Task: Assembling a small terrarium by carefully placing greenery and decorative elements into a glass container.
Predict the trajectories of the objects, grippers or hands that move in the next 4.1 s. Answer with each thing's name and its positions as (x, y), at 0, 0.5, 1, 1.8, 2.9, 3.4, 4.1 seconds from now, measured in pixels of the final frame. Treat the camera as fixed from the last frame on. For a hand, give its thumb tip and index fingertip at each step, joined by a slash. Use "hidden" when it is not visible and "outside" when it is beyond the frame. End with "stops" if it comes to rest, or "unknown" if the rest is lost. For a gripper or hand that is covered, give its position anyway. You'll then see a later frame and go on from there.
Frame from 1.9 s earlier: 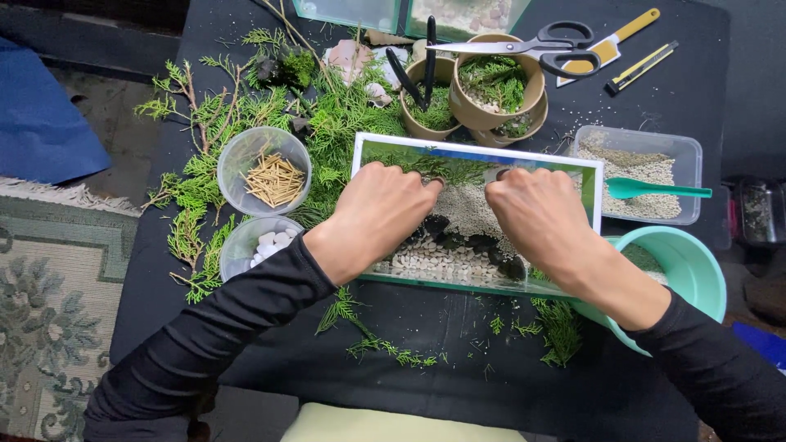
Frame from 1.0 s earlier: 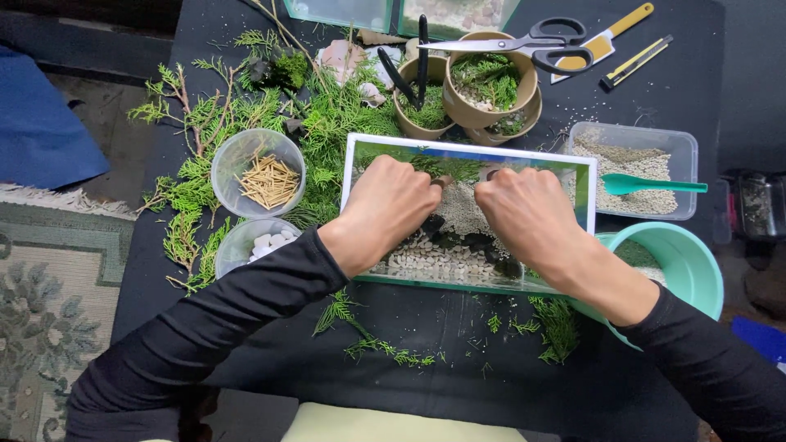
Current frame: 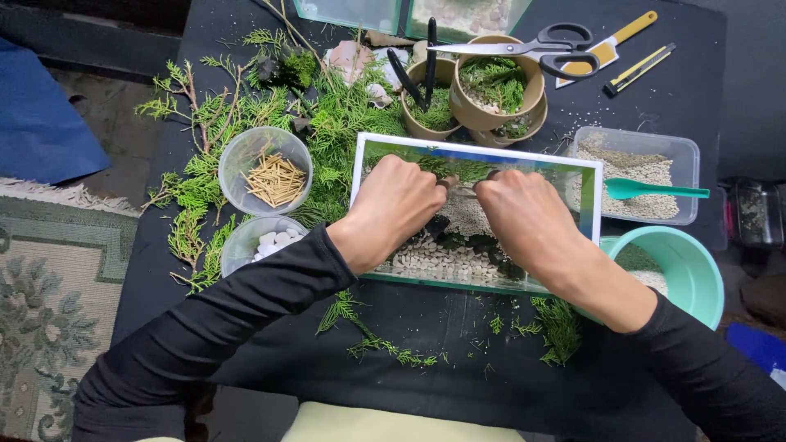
curved metal tweezers: (470, 188) (466, 192) (468, 190) (477, 185) (479, 187) (483, 190) (491, 194)
right hand: (511, 199)/(494, 209) (507, 201)/(490, 212) (511, 201)/(492, 212) (517, 189)/(498, 198) (515, 191)/(502, 201) (518, 194)/(508, 204) (523, 197)/(514, 198)

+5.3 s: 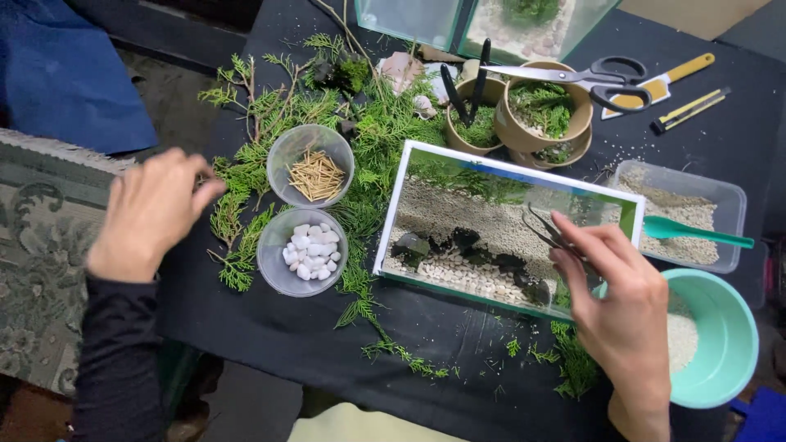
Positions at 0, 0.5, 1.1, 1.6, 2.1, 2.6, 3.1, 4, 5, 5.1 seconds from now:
curved metal tweezers: (553, 236) (561, 235) (559, 237) (560, 238) (560, 235) (635, 213) (618, 196) (614, 218) (553, 223) (550, 221)
short green cypress sprig: (236, 273) (236, 273) (236, 273) (233, 271) (230, 161) (526, 189) (539, 196) (527, 183) (525, 189) (525, 191)
left hand: (223, 193)/(207, 181) (236, 223)/(221, 220) (234, 204)/(211, 174) (220, 269)/(218, 256) (201, 187)/(189, 176) (485, 191)/(486, 189) (508, 214)/(507, 191) (485, 198)/(490, 182) (484, 208)/(490, 187) (484, 210)/(490, 190)
right hand: (553, 257)/(558, 212) (563, 250)/(565, 221) (561, 251)/(565, 223) (561, 252)/(565, 224) (562, 250)/(567, 218) (584, 215)/(604, 186) (550, 198)/(559, 194) (603, 231)/(590, 209) (546, 236)/(541, 215) (543, 234)/(538, 211)

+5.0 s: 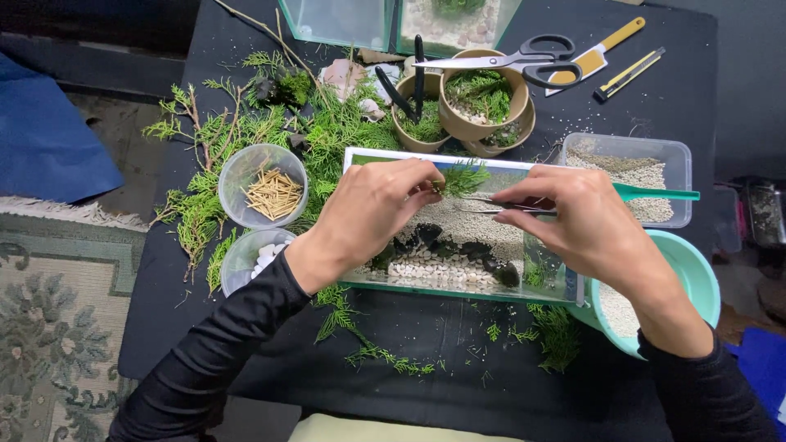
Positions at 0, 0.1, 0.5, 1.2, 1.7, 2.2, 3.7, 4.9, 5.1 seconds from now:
curved metal tweezers: (501, 206) (498, 205) (495, 204) (518, 209) hidden hidden hidden hidden hidden
short green cypress sprig: (462, 179) (462, 181) (462, 184) (477, 191) (478, 193) (472, 189) (471, 186) stops
left hand: (434, 202)/(436, 181) (435, 204)/(437, 183) (435, 207)/(441, 177) (443, 216)/(431, 195) (419, 216)/(429, 216) (415, 216)/(419, 220) (437, 217)/(427, 219) (429, 217)/(421, 223) (434, 219)/(418, 220)
right hand: (496, 220)/(489, 201) (493, 219)/(486, 197) (485, 215)/(480, 197) (516, 216)/(511, 208) (524, 216)/(519, 230) (522, 217)/(513, 225) (530, 204)/(514, 216) (509, 202)/(506, 215) (507, 204)/(506, 217)

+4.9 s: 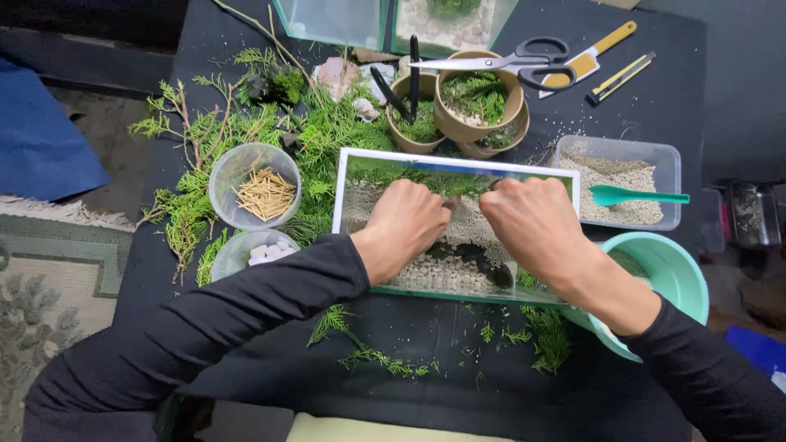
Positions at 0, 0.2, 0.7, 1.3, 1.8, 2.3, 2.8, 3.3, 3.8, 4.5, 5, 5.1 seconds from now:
curved metal tweezers: hidden hidden hidden hidden hidden hidden hidden (490, 204) (491, 205) (530, 218) (519, 221) (518, 221)
left hand: (425, 217)/(417, 223) (431, 219)/(414, 220) (435, 214)/(417, 214) (432, 212)/(417, 215) (424, 209)/(416, 215) (427, 210)/(413, 215) (429, 209)/(424, 212) (419, 207)/(421, 206) (417, 206)/(418, 205) (322, 124)/(327, 94) (185, 262)/(158, 267) (185, 262)/(168, 267)
right hand: (506, 203)/(503, 216) (504, 204)/(503, 217) (505, 203)/(505, 220) (502, 204)/(500, 224) (518, 206)/(511, 221) (518, 207)/(498, 213) (530, 212)/(513, 218) (534, 210)/(515, 216) (540, 210)/(518, 217) (541, 230)/(539, 200) (522, 234)/(526, 210) (522, 235)/(526, 210)

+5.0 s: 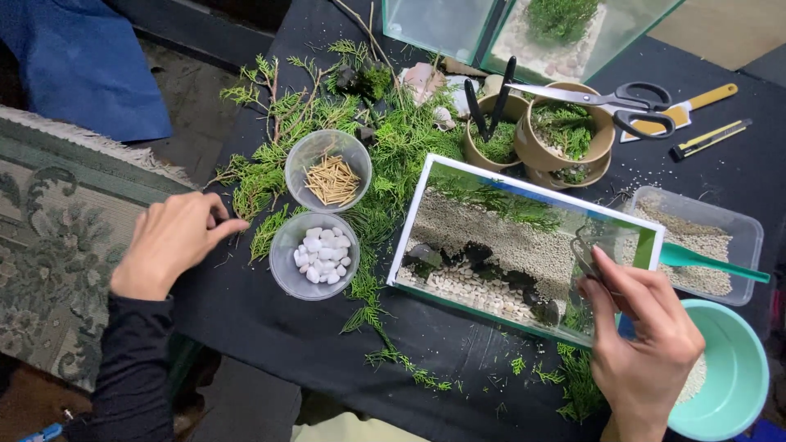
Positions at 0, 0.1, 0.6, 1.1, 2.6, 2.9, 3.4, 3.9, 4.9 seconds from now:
curved metal tweezers: (589, 262) (589, 261) (588, 263) (589, 263) (629, 264) (624, 259) (611, 259) (621, 264) (620, 269)
long brown-stemmed cypress sprig: (250, 194) (250, 194) (250, 192) (256, 153) (580, 238) (572, 230) (575, 224) (576, 228) (570, 230)
left hand: (246, 226)/(220, 225) (245, 227)/(228, 227) (228, 220)/(222, 220) (222, 192)/(215, 174) (521, 251)/(529, 236) (517, 245)/(521, 221) (513, 243)/(520, 221) (517, 247)/(526, 216) (507, 238)/(510, 226)
right hand: (589, 275)/(601, 252) (589, 276)/(601, 252) (588, 279)/(598, 255) (589, 280)/(602, 253) (562, 257)/(567, 233) (574, 245)/(571, 224) (586, 247)/(579, 225) (568, 248)/(583, 238) (586, 249)/(580, 240)

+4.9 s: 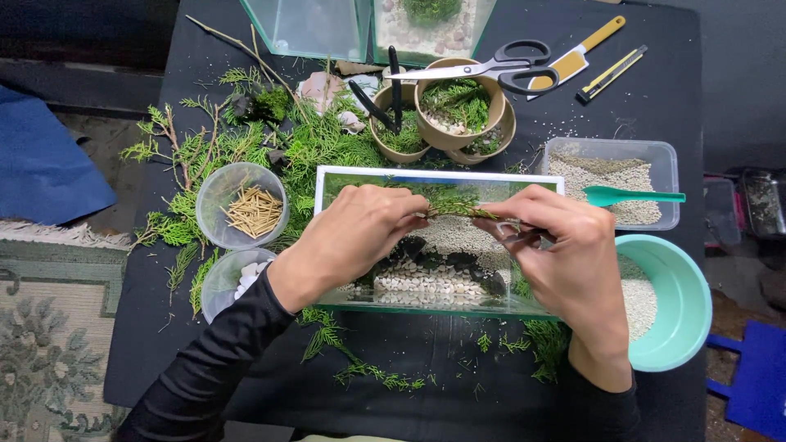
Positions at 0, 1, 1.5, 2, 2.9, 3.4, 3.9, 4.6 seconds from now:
curved metal tweezers: (522, 231) (558, 238) (513, 227) (515, 219) (502, 221) (496, 221) (492, 221) (484, 216)
long brown-stemmed cypress sprig: (457, 207) (465, 191) (470, 197) (472, 202) (470, 209) stops
left hand: (423, 227)/(425, 213) (421, 219)/(416, 208) (425, 221)/(418, 216) (427, 225)/(424, 214) (427, 242)/(416, 240) (429, 236)/(407, 232) (427, 236)/(405, 234) (426, 236)/(402, 237)
right hand: (489, 220)/(479, 213) (537, 236)/(542, 192) (500, 236)/(495, 215) (496, 229)/(513, 222) (535, 230)/(532, 242) (526, 227)/(525, 242) (520, 231)/(520, 242) (522, 226)/(520, 238)

